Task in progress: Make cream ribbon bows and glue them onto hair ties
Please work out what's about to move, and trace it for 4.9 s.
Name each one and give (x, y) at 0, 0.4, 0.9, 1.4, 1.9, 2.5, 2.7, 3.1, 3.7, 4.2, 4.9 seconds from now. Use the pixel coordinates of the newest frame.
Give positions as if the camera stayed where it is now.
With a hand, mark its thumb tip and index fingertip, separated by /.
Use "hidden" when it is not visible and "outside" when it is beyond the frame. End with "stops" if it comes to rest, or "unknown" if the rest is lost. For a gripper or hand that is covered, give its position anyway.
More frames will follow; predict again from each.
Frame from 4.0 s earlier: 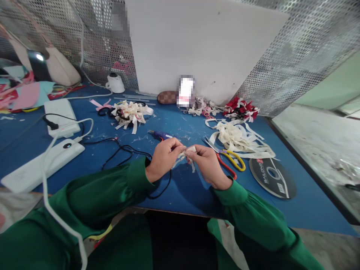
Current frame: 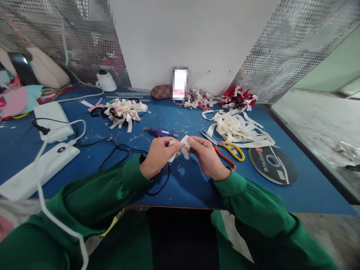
left hand: (186, 144)/(180, 153) (184, 142)/(180, 149) (184, 141)/(181, 149) (184, 141)/(181, 148) (186, 145)/(179, 153) (182, 139)/(180, 145) (180, 140)/(181, 144) (180, 139)/(180, 145) (182, 143)/(183, 147) (185, 145)/(180, 151) (187, 153)/(183, 159)
right hand: (186, 139)/(187, 147) (185, 142)/(188, 148) (185, 140)/(184, 145) (186, 139)/(186, 144) (183, 144)/(187, 148) (182, 143)/(183, 148) (180, 146)/(183, 151) (178, 150)/(182, 153) (179, 150)/(182, 154) (184, 143)/(184, 145) (185, 145)/(187, 149)

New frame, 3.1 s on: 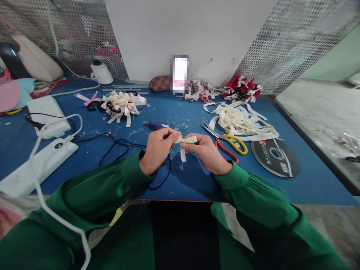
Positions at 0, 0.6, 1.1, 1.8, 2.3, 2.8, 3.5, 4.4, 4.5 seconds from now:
cream ribbon bow: (184, 142) (183, 146) (183, 140) (186, 142) (186, 140) (184, 137) (185, 143) (180, 134) (180, 135)
left hand: (181, 133)/(180, 138) (183, 136)/(184, 141) (186, 139)/(180, 145) (189, 147)/(184, 153) (186, 141)/(184, 145) (185, 135)/(181, 140) (189, 142)/(182, 149) (183, 133)/(179, 138) (183, 133)/(180, 139)
right hand: (179, 144)/(183, 147) (180, 144)/(183, 148) (185, 136)/(185, 139) (186, 139)/(188, 143) (185, 136)/(186, 140) (189, 132)/(190, 137) (188, 135)/(190, 140) (185, 136)/(181, 139) (178, 144)/(177, 141)

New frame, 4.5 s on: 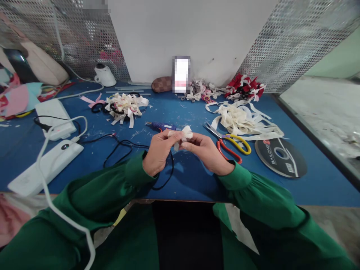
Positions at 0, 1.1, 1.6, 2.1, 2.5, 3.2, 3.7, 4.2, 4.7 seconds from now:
cream ribbon bow: (182, 135) (184, 137) (189, 138) (190, 138) (180, 130) (163, 138) (174, 141) (176, 145) (165, 136)
blue hot glue gun: (163, 127) (163, 127) (163, 127) (163, 127) (163, 127) (163, 127) (163, 127) (170, 122) (202, 126)
left hand: (186, 134)/(182, 139) (190, 138)/(184, 140) (189, 134)/(186, 142) (189, 132)/(187, 141) (180, 127)/(178, 129) (162, 135)/(161, 135) (175, 140)/(175, 140) (176, 142)/(175, 146) (165, 132)/(168, 137)
right hand: (181, 144)/(180, 141) (182, 144)/(186, 156) (191, 130)/(194, 139) (193, 131)/(193, 138) (197, 125)/(193, 133) (180, 139)/(178, 139) (176, 134)/(176, 139) (177, 131)/(183, 136) (205, 144)/(200, 142)

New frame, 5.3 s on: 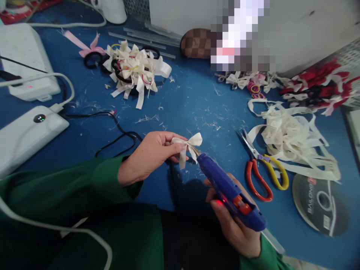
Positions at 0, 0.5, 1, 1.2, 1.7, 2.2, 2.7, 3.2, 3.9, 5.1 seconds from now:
blue hot glue gun: (228, 191) (221, 187) (221, 186) (221, 186) (221, 186) (221, 186) (221, 185) (220, 187) (227, 188) (209, 146)
right hand: (210, 198)/(209, 185) (206, 195)/(208, 184) (208, 193)/(209, 187) (208, 192)/(210, 188) (209, 192)/(210, 188) (208, 191)/(210, 187) (207, 191)/(209, 185) (207, 193)/(208, 187) (209, 193)/(212, 185) (211, 162)/(208, 159)

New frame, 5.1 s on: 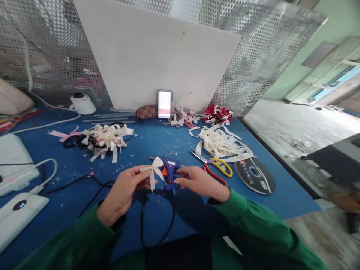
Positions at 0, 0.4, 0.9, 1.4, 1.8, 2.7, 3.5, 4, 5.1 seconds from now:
cream ribbon bow: (154, 169) (157, 172) (157, 173) (157, 173) (157, 171) (169, 177) (171, 179) stops
yellow hair tie: hidden hidden hidden (194, 120) (203, 123) (171, 179) (172, 184) stops
left hand: (156, 171)/(158, 170) (158, 173)/(159, 172) (158, 174)/(161, 174) (158, 174)/(160, 174) (158, 171)/(160, 172) (170, 177)/(171, 173) (173, 179)/(175, 174) (175, 183)/(173, 178) (174, 180)/(173, 180)
right hand: (175, 178)/(175, 178) (195, 124)/(193, 124) (187, 124)/(189, 123) (198, 119)/(195, 118) (207, 123)/(203, 123) (177, 179)/(175, 181) (176, 178)/(177, 181) stops

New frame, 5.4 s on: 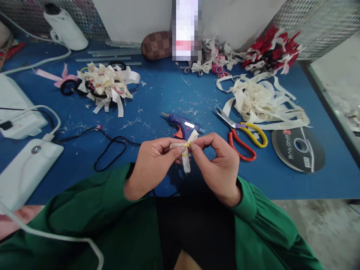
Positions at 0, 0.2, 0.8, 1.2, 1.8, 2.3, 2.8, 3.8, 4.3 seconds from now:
right hand: (195, 144)/(195, 150) (195, 144)/(194, 150) (264, 134)/(260, 134) (265, 132)/(261, 132) (196, 150)/(195, 151) (195, 150)/(192, 152) (195, 149)/(193, 151) (201, 148)/(200, 149) (204, 148)/(204, 149)

